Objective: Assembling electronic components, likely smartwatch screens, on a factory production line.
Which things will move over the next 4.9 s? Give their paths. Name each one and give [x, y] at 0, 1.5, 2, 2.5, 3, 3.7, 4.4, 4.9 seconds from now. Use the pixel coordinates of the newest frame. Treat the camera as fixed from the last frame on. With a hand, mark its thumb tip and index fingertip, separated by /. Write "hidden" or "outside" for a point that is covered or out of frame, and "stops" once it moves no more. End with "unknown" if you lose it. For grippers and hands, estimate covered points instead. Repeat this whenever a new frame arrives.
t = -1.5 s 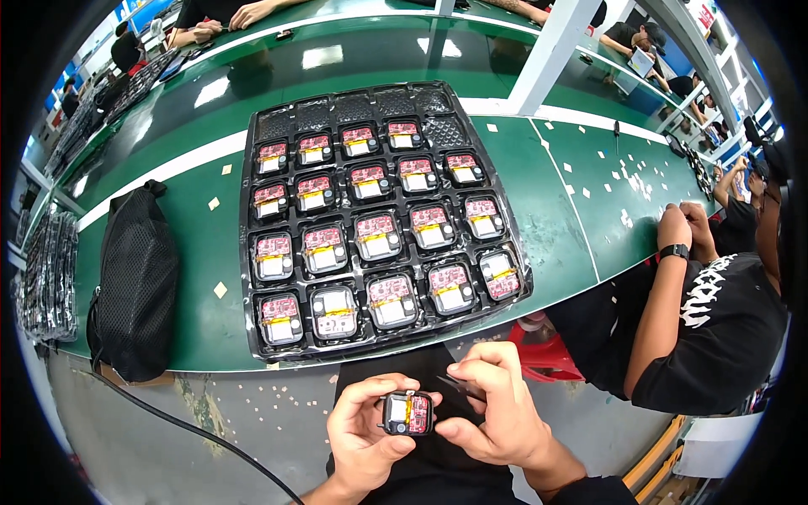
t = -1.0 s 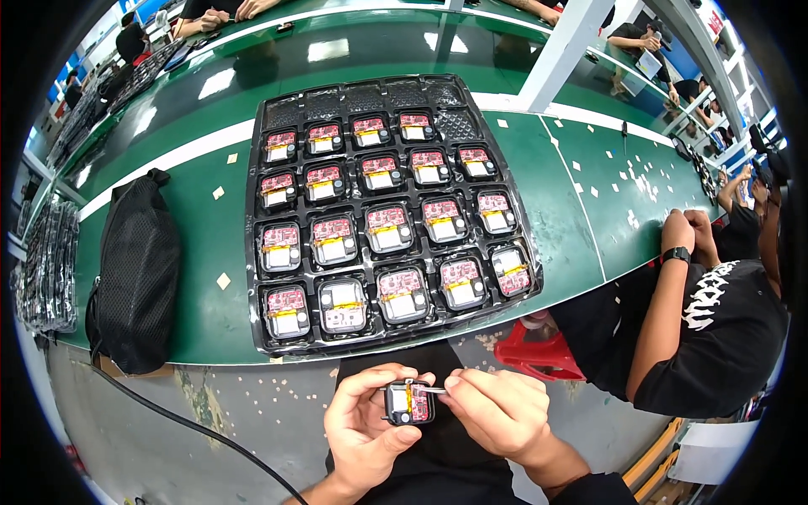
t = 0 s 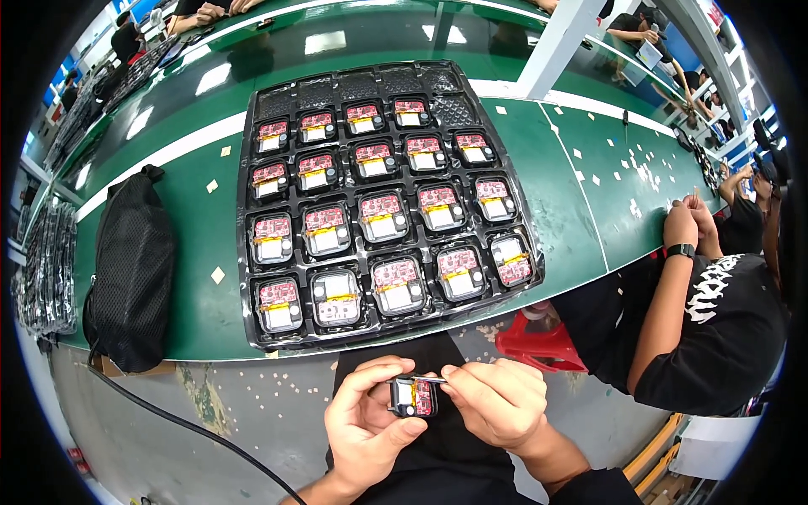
metal tweezers: [436, 380] [473, 408] [528, 110] [463, 102] [558, 126] [543, 216] stops
black smartwatch module with red circuit board: [413, 396] [451, 427] [502, 119] [456, 115] stops
left hand: [427, 428]/[396, 365] [473, 447]/[431, 424] [479, 403]/[492, 386] [477, 399]/[489, 376] [482, 400]/[487, 376] [480, 396]/[484, 383] stops
right hand: [443, 385]/[449, 371] [454, 428]/[450, 397] [499, 114]/[510, 100] [457, 111]/[459, 100] [533, 146]/[530, 137] [539, 224]/[539, 204] stops

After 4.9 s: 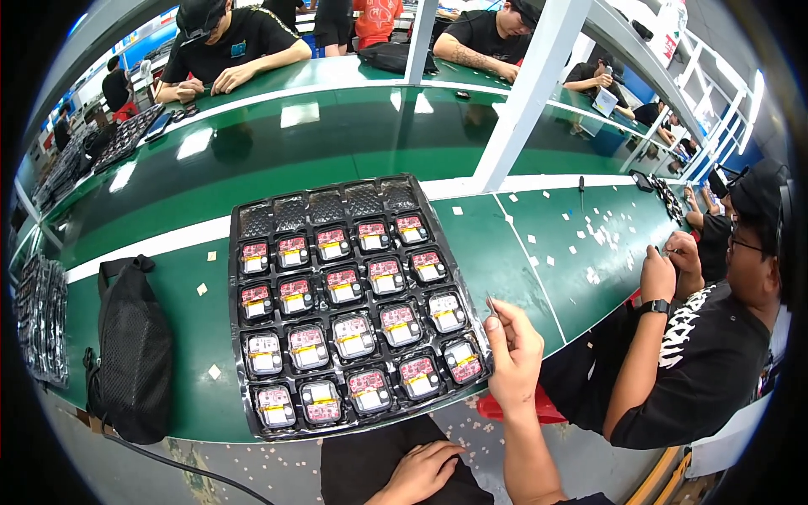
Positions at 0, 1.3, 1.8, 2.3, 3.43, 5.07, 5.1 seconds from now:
metal tweezers: [494, 311] [492, 311] [492, 309] [492, 308] [493, 308] [516, 305] [516, 305]
right hand: [489, 318]/[489, 302] [487, 319]/[488, 301] [489, 318]/[489, 301] [489, 318]/[489, 301] [490, 318]/[491, 302] [504, 308]/[508, 290] [505, 302]/[513, 284]

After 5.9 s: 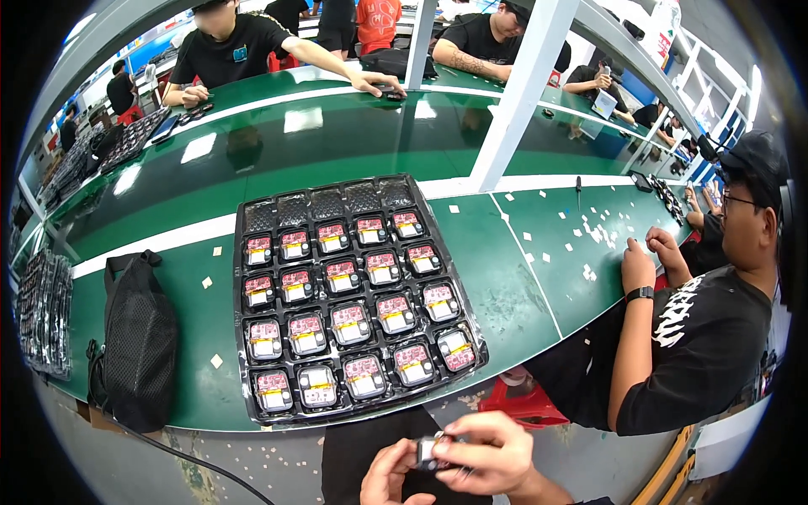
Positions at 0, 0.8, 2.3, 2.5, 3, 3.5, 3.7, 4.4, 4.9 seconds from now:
metal tweezers: [462, 462] [408, 447] [402, 448] [400, 447] [401, 448] [389, 456] [487, 391] [491, 314] [486, 315]
black smartwatch module with red circuit board: [434, 452] [377, 455] [380, 461] [378, 460] [381, 462] [368, 468] [325, 480] [247, 216] [257, 219]
left hand: [434, 496]/[407, 438] [386, 477]/[375, 428] [389, 481]/[379, 433] [387, 480]/[375, 431] [397, 482]/[377, 432] [379, 496]/[360, 437] outside/[307, 441] [264, 219]/[252, 209] [286, 237]/[268, 210]
right hand: [441, 452]/[448, 431] [416, 455]/[414, 439] [412, 451]/[411, 443] [410, 450]/[409, 443] [410, 451]/[411, 444] [411, 456]/[403, 450] [482, 403]/[490, 389] [488, 318]/[487, 310] [486, 321]/[487, 311]

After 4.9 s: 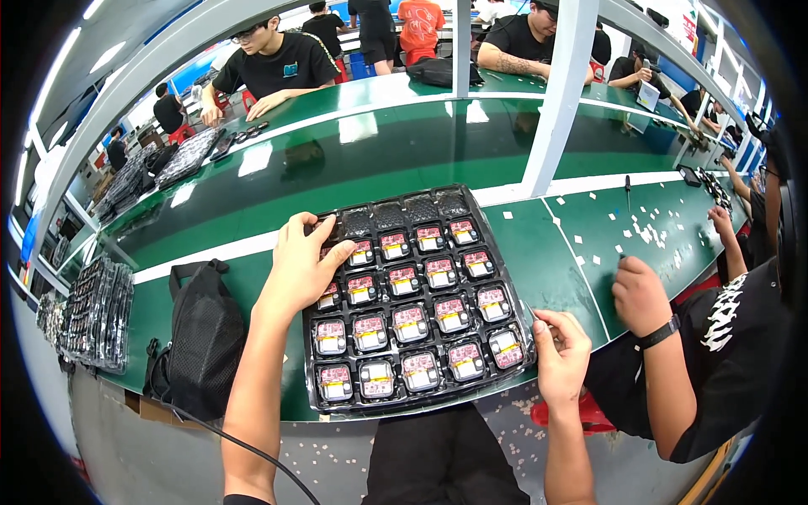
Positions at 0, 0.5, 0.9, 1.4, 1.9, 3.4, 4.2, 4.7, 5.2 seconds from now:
metal tweezers: [535, 317] [529, 319] [562, 298] [581, 307] [541, 456] [452, 442] stops
black smartwatch module with red circuit board: hidden [585, 285] [581, 282] [577, 298] [491, 444] [430, 452] stops
left hand: [348, 245]/[330, 221] [358, 249]/[321, 212] [360, 245]/[321, 212] [369, 268]/[343, 211] [498, 480]/[494, 403] [437, 482]/[421, 422] [440, 479]/[417, 425] [433, 475]/[413, 423] [432, 480]/[417, 426]
right hand: [536, 322]/[537, 313] [529, 325]/[531, 314] [568, 305]/[570, 295] [572, 306]/[585, 295] [482, 459]/[528, 428] [474, 445]/[468, 437] [475, 446]/[466, 435] [471, 445]/[466, 435] [468, 447]/[464, 439]

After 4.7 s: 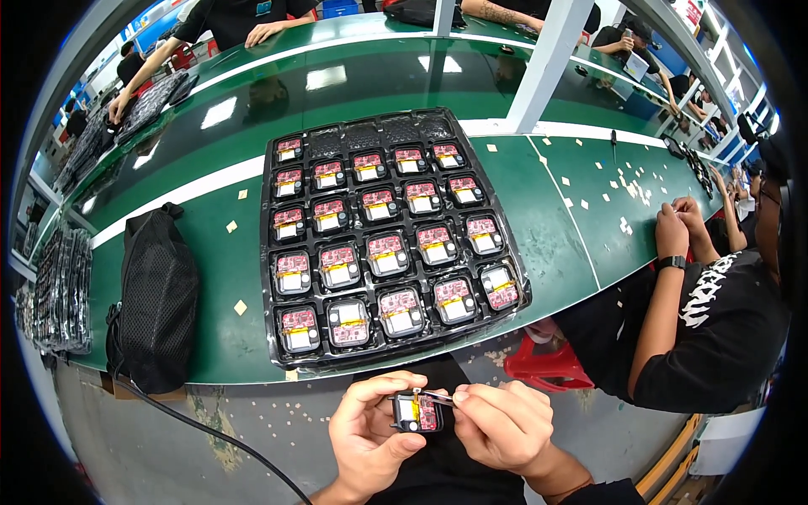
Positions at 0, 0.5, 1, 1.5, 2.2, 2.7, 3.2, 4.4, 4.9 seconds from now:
metal tweezers: [441, 399] [439, 402] [440, 401] [437, 399] [437, 397] [437, 399] [438, 399] [568, 244] [529, 254]
black smartwatch module with red circuit board: [418, 413] [420, 416] [418, 418] [419, 413] [418, 411] [419, 414] [420, 415] [326, 264] [318, 145]
black smartwatch module with red circuit board: hidden hidden hidden hidden hidden hidden [577, 210] [577, 210] [547, 238]
left hand: [426, 443]/[397, 380] [426, 449]/[401, 383] [427, 452]/[402, 383] [434, 442]/[405, 380] [431, 438]/[401, 377] [434, 438]/[406, 378] [426, 436]/[408, 379] [350, 304]/[301, 223] [334, 148]/[318, 139]
right hand: [462, 402]/[458, 392] [458, 406]/[456, 397] [456, 405]/[456, 396] [450, 402]/[451, 395] [453, 401]/[453, 395] [469, 401]/[458, 395] [460, 403]/[455, 393] [559, 247]/[565, 232] [526, 248]/[537, 232]

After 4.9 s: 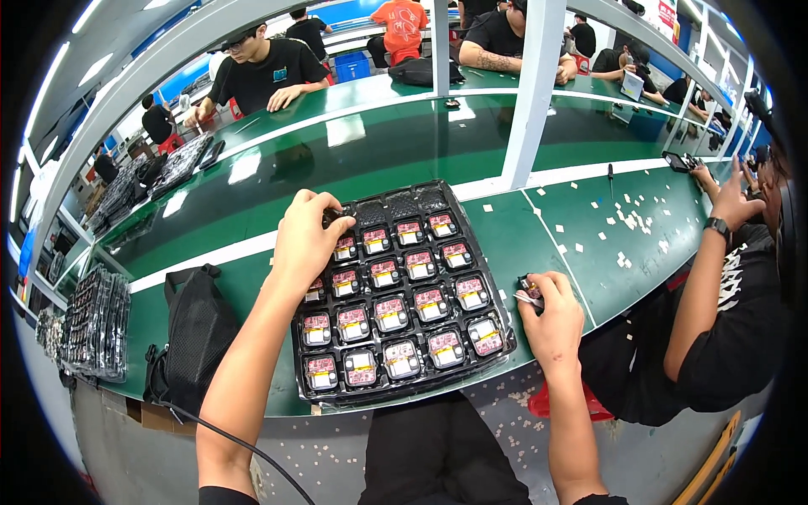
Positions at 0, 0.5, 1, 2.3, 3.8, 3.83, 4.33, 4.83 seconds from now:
metal tweezers: [528, 300] [532, 302] [525, 457] [439, 432] [442, 434] [441, 434] [537, 349] [520, 294]
black smartwatch module with red circuit board: [530, 289] [536, 288] [473, 425] [391, 431] [389, 433] [389, 433] [338, 400] [365, 214]
left hand: [349, 221]/[335, 213] [360, 236]/[340, 208] [462, 455]/[439, 383] [399, 467]/[414, 411] [412, 465]/[415, 415] [412, 465]/[415, 416] [360, 449]/[331, 375] [379, 219]/[366, 209]
right hand: [525, 296]/[534, 280] [526, 297]/[539, 276] [456, 456]/[504, 395] [455, 435]/[454, 430] [458, 433]/[455, 430] [459, 433]/[454, 430] [534, 353]/[539, 344] [527, 300]/[525, 295]

